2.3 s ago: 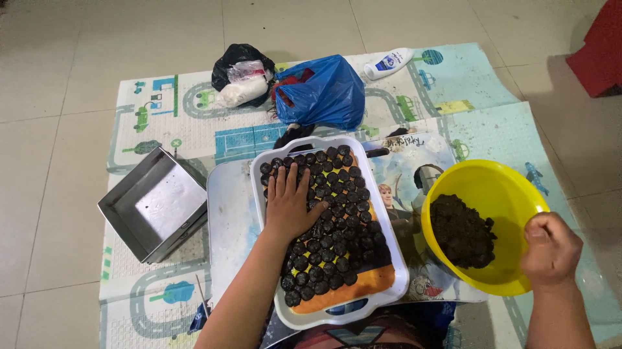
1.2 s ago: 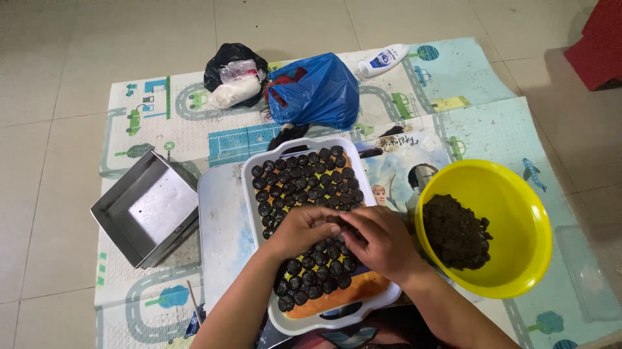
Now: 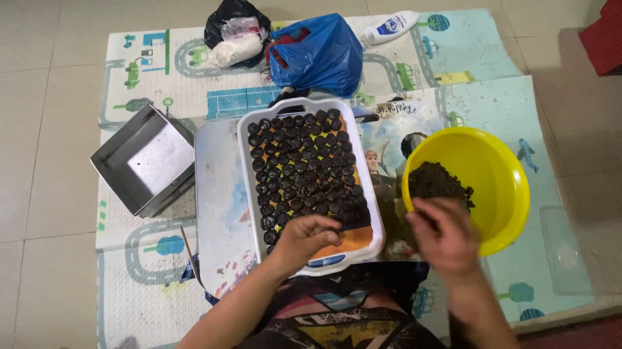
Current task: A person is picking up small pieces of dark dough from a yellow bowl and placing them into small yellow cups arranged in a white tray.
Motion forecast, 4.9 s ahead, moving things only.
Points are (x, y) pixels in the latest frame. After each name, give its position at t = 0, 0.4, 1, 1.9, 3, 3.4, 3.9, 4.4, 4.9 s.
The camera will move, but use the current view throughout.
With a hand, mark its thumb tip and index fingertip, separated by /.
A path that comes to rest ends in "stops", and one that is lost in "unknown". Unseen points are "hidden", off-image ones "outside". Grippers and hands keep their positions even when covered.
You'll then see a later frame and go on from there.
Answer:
left hand: (333, 238)/(337, 228) (316, 224)/(325, 215) (323, 222)/(319, 189) (319, 194)/(324, 193) (320, 200)/(322, 204) (316, 190)/(321, 186) (314, 189)/(319, 184) (313, 190)/(313, 180) (313, 188)/(312, 178)
right hand: (410, 213)/(419, 200) (505, 204)/(515, 193) (327, 226)/(322, 211) (314, 200)/(312, 183) (314, 205)/(311, 177) (311, 204)/(312, 178) (323, 191)/(323, 174) (323, 189)/(321, 182) (325, 190)/(327, 175)

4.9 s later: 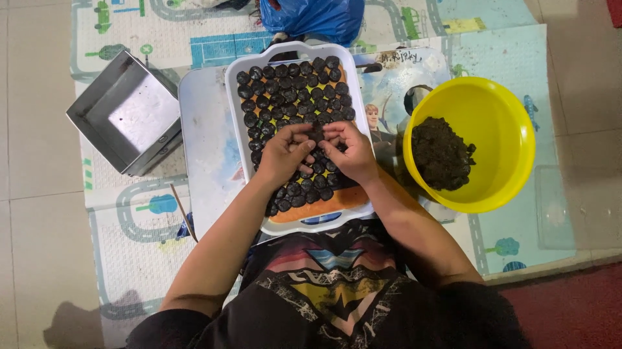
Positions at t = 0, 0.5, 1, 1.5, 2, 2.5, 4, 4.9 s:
left hand: (310, 141)/(309, 131) (310, 143)/(311, 139) (310, 143)/(312, 136) (314, 143)/(313, 134) (312, 143)/(313, 140) (312, 145)/(315, 143) (312, 140)/(314, 133) (313, 146)/(317, 136)
right hand: (323, 144)/(326, 128) (322, 146)/(323, 138) (318, 148)/(322, 136) (326, 144)/(324, 137) (325, 146)/(322, 136) (325, 143)/(321, 138) (365, 216)/(369, 202) (465, 178)/(463, 162)

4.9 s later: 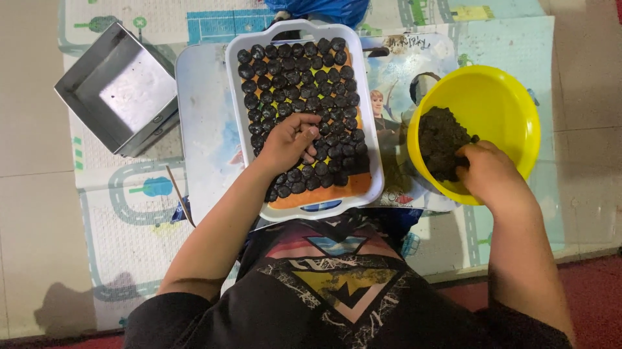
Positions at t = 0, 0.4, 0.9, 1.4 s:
small piece of dark dough: (463, 162) (463, 163) (465, 164) (491, 151)
right hand: (462, 172)/(462, 156) (463, 175)/(463, 156) (462, 171)/(461, 162) (482, 154)/(474, 144)

